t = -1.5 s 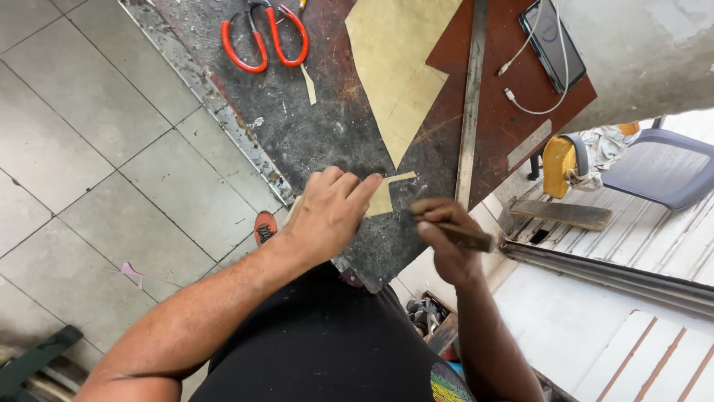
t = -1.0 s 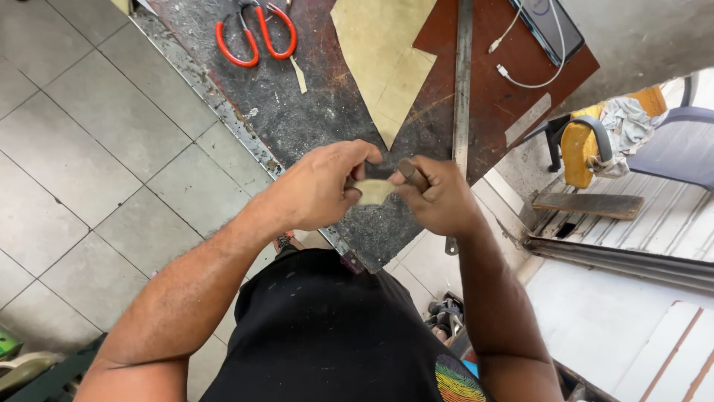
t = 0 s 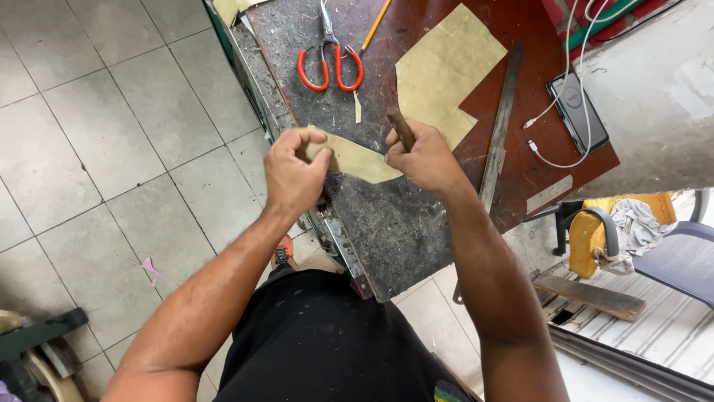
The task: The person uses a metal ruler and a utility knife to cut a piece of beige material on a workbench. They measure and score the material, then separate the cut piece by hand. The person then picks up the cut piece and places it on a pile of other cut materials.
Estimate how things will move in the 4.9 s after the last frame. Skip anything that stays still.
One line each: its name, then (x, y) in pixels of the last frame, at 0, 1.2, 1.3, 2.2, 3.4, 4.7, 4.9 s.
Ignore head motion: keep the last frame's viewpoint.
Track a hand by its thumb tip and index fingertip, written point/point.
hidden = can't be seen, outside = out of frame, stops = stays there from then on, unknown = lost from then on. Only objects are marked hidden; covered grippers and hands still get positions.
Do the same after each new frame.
wooden-handled utility knife: (402, 131) (425, 164) (402, 156) (395, 150) (394, 172) (388, 143) (381, 149)
small beige strip: (355, 159) (355, 152) (356, 151) (358, 153) (358, 162) (339, 163) (330, 168)
left hand: (324, 152)/(320, 141) (340, 145)/(341, 130) (343, 147)/(343, 136) (345, 128)/(341, 135) (355, 137)/(369, 133) (314, 171)/(311, 148) (300, 168)/(305, 154)
right hand: (391, 161)/(388, 143) (395, 152)/(393, 148) (376, 153)/(379, 139) (373, 142)/(375, 134) (374, 168)/(375, 158) (374, 122)/(380, 115) (363, 130)/(367, 122)

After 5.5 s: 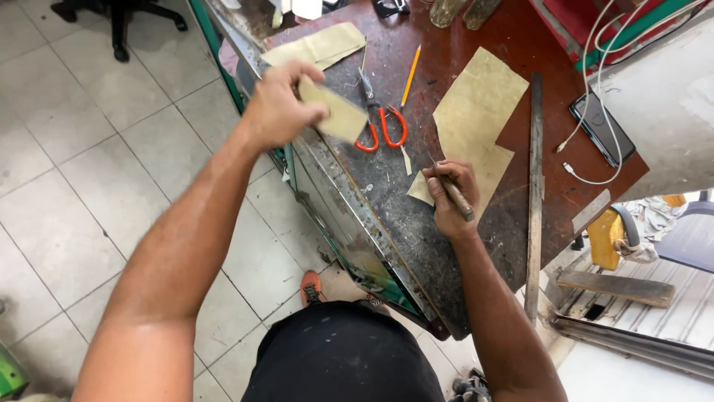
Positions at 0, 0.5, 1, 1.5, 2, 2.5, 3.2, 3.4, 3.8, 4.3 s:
wooden-handled utility knife: (453, 193) (531, 274) (535, 306) (533, 291) (511, 360) outside outside outside outside outside
long metal ruler: (535, 195) (535, 195) (528, 181) (525, 179) (508, 212) (447, 254) (419, 266) stops
large beige sheet: (479, 121) (479, 121) (481, 126) (500, 154) (491, 153) (488, 138) (509, 177) stops
small beige strip: (332, 111) (312, 59) stops
triangular beige scrap: (421, 189) (428, 190) (393, 158) stops
left hand: (320, 114)/(320, 85) (419, 210)/(428, 194) (478, 210)/(479, 209) (499, 258)/(491, 248) (441, 190)/(447, 167) (474, 206)/(486, 155) (462, 216)/(487, 165) stops
right hand: (431, 178)/(438, 173) (493, 245)/(518, 238) (530, 303)/(540, 295) (525, 300)/(540, 278) (495, 351)/(519, 327) (389, 394)/(423, 364) outside/(390, 376) outside/(381, 371) (343, 395)/(380, 372) (344, 390)/(380, 370)

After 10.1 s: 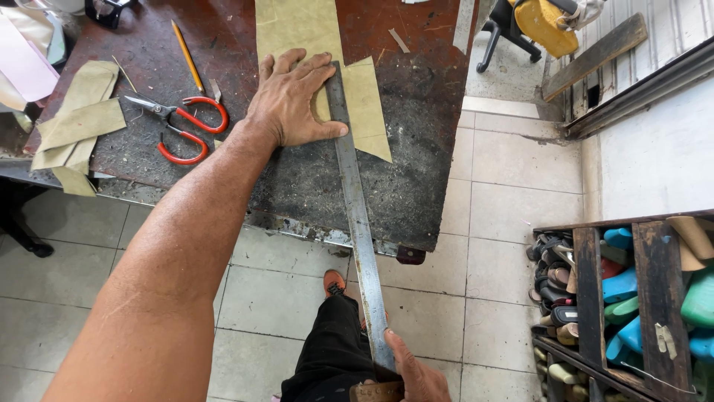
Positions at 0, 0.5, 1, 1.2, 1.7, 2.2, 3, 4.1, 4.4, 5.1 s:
wooden-handled utility knife: (376, 392) (384, 395) (498, 299) (427, 164) (379, 75) (377, 76) (372, 62) (401, 122) (376, 80) (376, 78)
long metal ruler: (357, 217) (360, 219) (375, 240) (374, 240) (372, 232) (371, 230) (369, 230) (372, 234) (370, 229) (369, 228)
left hand: (344, 133)/(332, 67) (352, 129)/(337, 75) (352, 135)/(338, 85) (353, 147)/(341, 79) (322, 116)/(338, 83) (327, 132)/(337, 83) (350, 140)/(337, 76) (336, 131)/(337, 82) (328, 127)/(336, 81) (323, 129)/(336, 80)
right hand: (368, 401)/(390, 332) (373, 396)/(399, 329) (502, 299)/(456, 260) (391, 146)/(387, 157) (360, 70)/(356, 57) (361, 72)/(356, 62) (351, 64)/(351, 66) (374, 116)/(375, 110) (353, 74)/(356, 65) (355, 72)/(355, 64)

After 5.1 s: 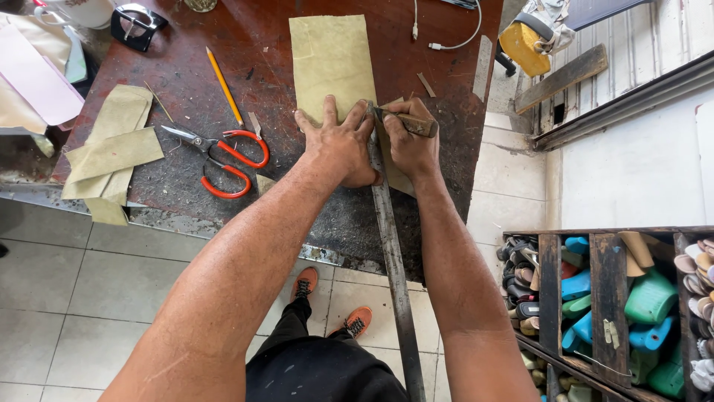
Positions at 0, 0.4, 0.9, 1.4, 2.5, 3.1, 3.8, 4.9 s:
wooden-handled utility knife: (408, 122) (406, 100) (429, 256) (417, 354) (463, 126) (504, 83) (425, 141) (415, 146)
long metal ruler: (392, 254) (393, 257) (390, 257) (383, 227) (407, 65) (399, 53) stops
large beige sheet: (336, 89) (336, 89) (336, 89) (336, 89) (334, 97) (333, 114) (339, 123) (339, 123)
pointed beige strip: hidden hidden hidden hidden (389, 142) (333, 166) (382, 203) (379, 181)
left hand: (362, 169)/(371, 120) (385, 182)/(371, 118) (384, 187)/(373, 119) (383, 186)/(371, 119) (405, 172)/(397, 180) (311, 190)/(303, 181) (373, 172)/(360, 171) (374, 181)/(363, 170)
right hand: (390, 115)/(390, 107) (387, 107)/(384, 108) (408, 254)/(408, 264) (398, 371)/(413, 321) (454, 144)/(452, 114) (491, 68)/(462, 83) (406, 156)/(398, 149) (394, 157)/(387, 150)

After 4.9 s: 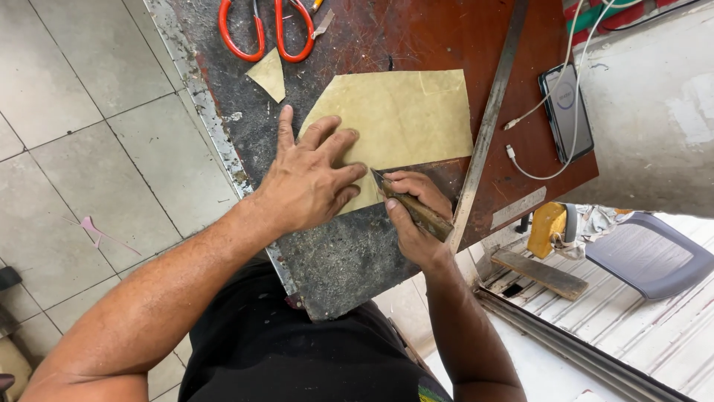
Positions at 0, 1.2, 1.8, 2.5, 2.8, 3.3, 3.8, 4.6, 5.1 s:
wooden-handled utility knife: (415, 208) (402, 215) (406, 229) (405, 247) (420, 281) (418, 109) (413, 113) (385, 71) (361, 205)
large beige sheet: (388, 121) (388, 121) (388, 121) (388, 121) (388, 121) (363, 124) (362, 131) (441, 85) (433, 88)
pointed beige strip: (359, 197) (366, 192) (367, 193) (365, 189) (365, 189) (350, 192) (288, 234) (262, 227) (307, 204)
left hand: (356, 192)/(359, 174) (364, 180)/(364, 169) (363, 181)/(364, 170) (367, 188)/(362, 170) (364, 189)/(364, 170) (323, 201)/(343, 184) (248, 251)/(270, 245) (237, 266)/(245, 242) (295, 179)/(273, 132)
right hand: (392, 196)/(394, 185) (380, 196)/(384, 189) (382, 213)/(386, 206) (384, 227)/(388, 222) (391, 262)/(397, 256) (399, 93)/(399, 90) (392, 95)/(395, 93) (376, 80)/(406, 50) (313, 237)/(327, 212)

